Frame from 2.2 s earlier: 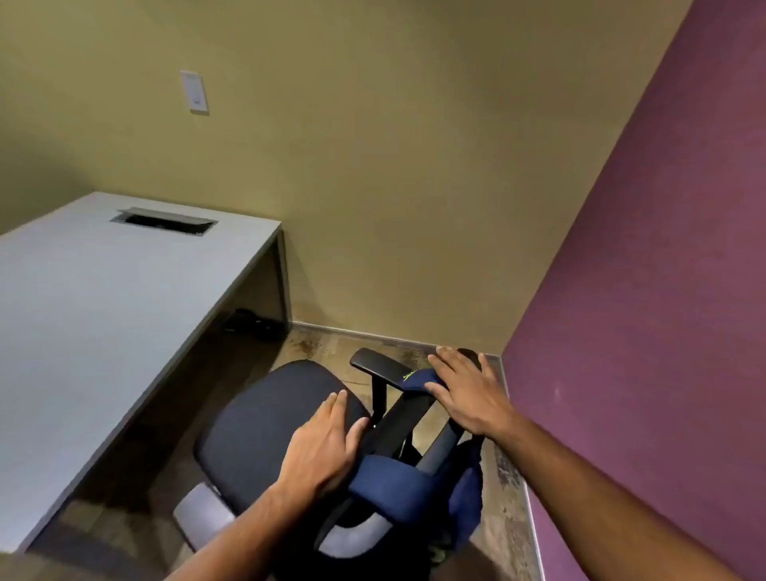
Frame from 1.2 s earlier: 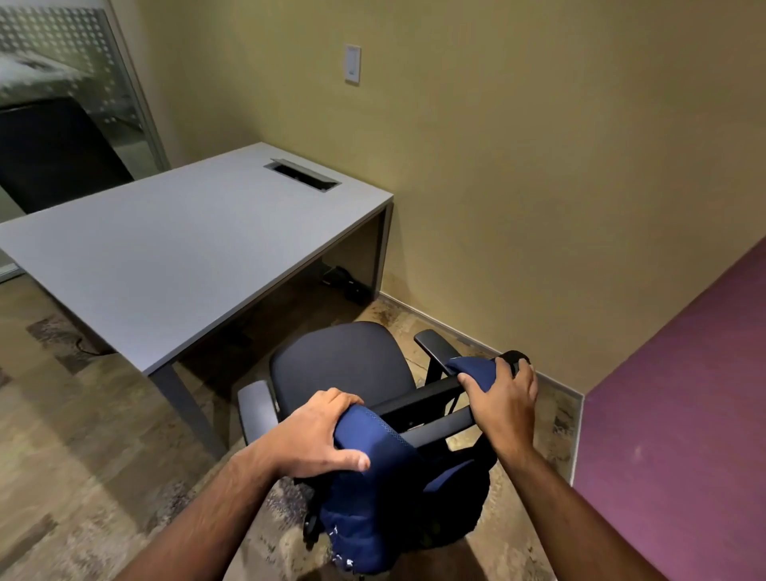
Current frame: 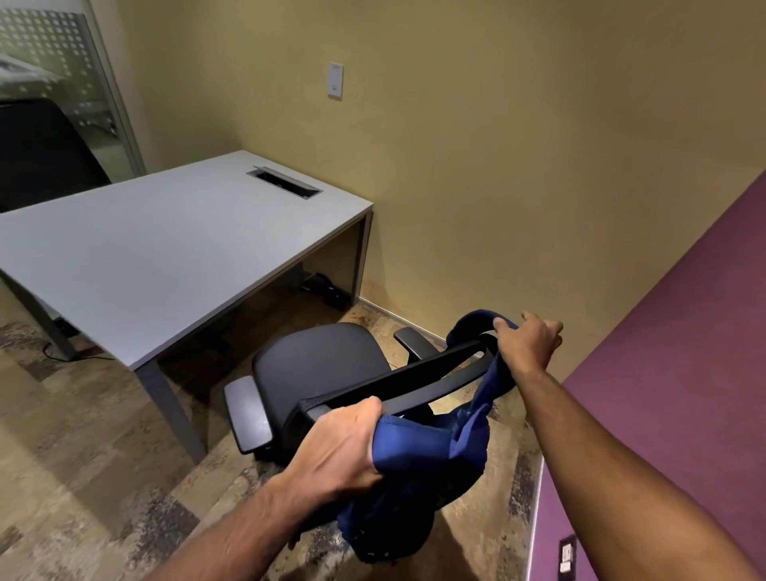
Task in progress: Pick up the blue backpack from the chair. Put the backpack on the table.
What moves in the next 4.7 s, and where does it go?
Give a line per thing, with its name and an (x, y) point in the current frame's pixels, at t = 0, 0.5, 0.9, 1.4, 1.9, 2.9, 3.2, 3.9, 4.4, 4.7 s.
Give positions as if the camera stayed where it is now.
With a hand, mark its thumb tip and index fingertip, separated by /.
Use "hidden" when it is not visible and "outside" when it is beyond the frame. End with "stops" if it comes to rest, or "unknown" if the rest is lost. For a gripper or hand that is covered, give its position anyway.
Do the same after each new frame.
blue backpack with green lettering: (413, 479) (424, 512) (422, 551) (451, 552) (516, 552) (553, 381) (546, 342) (494, 280) (458, 243) (437, 220)
left hand: (384, 457)/(375, 424) (456, 443)/(444, 411) (494, 465)/(481, 422) (419, 465)/(439, 390) (505, 507)/(502, 470) (551, 326)/(556, 326) (541, 291)/(541, 292) (485, 243)/(484, 243) (447, 209)/(449, 207) (424, 176)/(421, 172)
right hand: (501, 319)/(523, 321) (521, 398)/(519, 389) (492, 506)/(479, 467) (500, 528)/(498, 521) (553, 494)/(548, 496) (605, 348)/(597, 343) (588, 308)/(580, 304) (516, 244)/(509, 243) (473, 200)/(465, 202) (450, 173)/(445, 173)

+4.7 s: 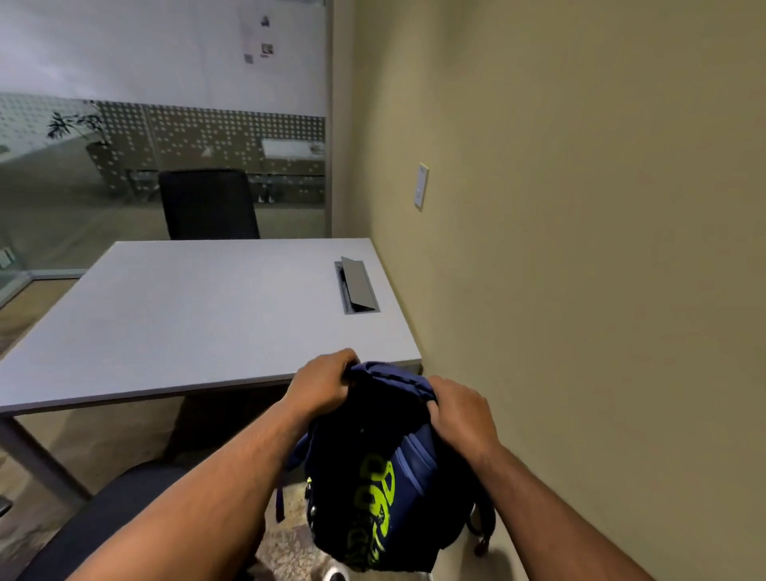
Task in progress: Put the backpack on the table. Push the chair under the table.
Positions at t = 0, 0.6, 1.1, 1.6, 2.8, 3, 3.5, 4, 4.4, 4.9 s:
blue backpack with green lettering: (385, 470) (378, 309) (370, 272) (382, 296) (383, 281) stops
left hand: (354, 380)/(359, 370) (352, 191)/(358, 180) (362, 174)/(374, 161) (382, 196)/(386, 192) (370, 240)/(370, 228) (343, 253)/(344, 238) (286, 360)/(283, 334) (174, 455)/(175, 411) (92, 503)/(108, 431) (49, 542)/(76, 448)
right hand: (433, 399)/(429, 392) (400, 199)/(412, 213) (395, 188)/(394, 194) (410, 215)/(420, 206) (381, 254)/(395, 238) (370, 264)/(386, 249) (326, 349)/(341, 325) (263, 417)/(288, 393) (187, 455)/(233, 421) (91, 531)/(162, 478)

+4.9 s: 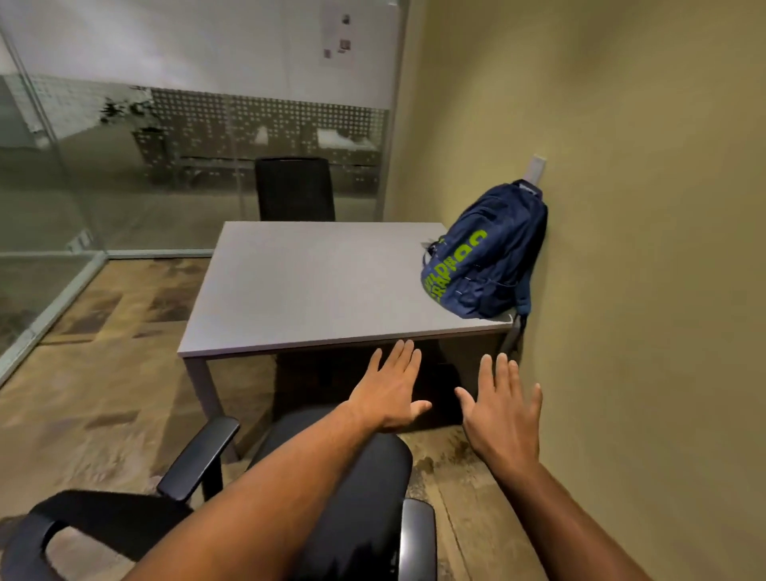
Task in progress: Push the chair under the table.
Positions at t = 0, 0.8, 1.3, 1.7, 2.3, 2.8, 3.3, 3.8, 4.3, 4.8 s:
black office chair with armrests: (323, 521) (323, 521) (323, 521) (323, 521) (298, 529) (324, 504) (336, 467) (349, 419) (365, 394) (376, 371)
left hand: (427, 399)/(416, 347) (230, 511)/(238, 427) outside/(144, 487) outside/(136, 544) outside/(160, 528) (206, 538)/(217, 489) (267, 470)/(264, 443) (302, 392)/(295, 378) (341, 347)/(329, 341) (371, 318)/(356, 317)
right hand: (461, 390)/(491, 361) (250, 535)/(309, 478) outside/(263, 553) outside outside (263, 578)/(326, 531) (330, 487)/(369, 457) (351, 402)/(381, 386) (386, 350)/(405, 340) (411, 317)/(423, 311)

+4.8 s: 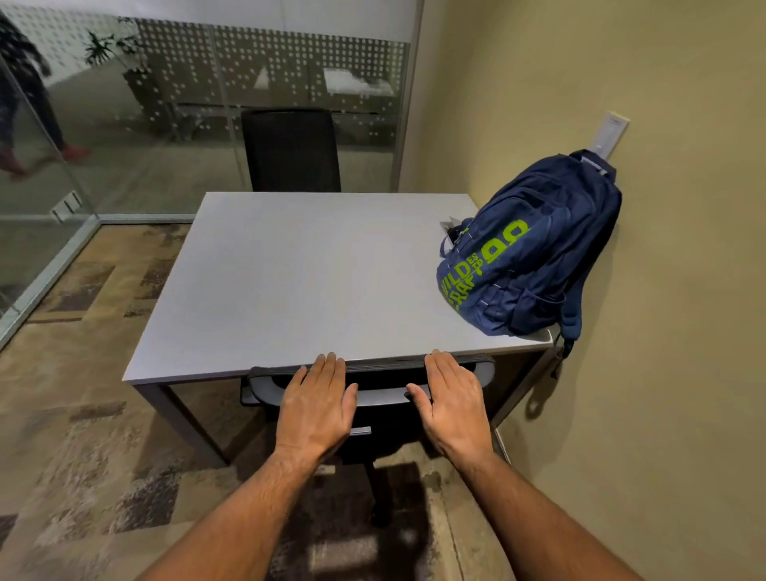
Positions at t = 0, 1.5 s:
black office chair with armrests: (373, 401) (388, 367)
left hand: (350, 386)/(333, 372) (364, 341)/(353, 318)
right hand: (411, 383)/(431, 363) (411, 341)/(419, 335)

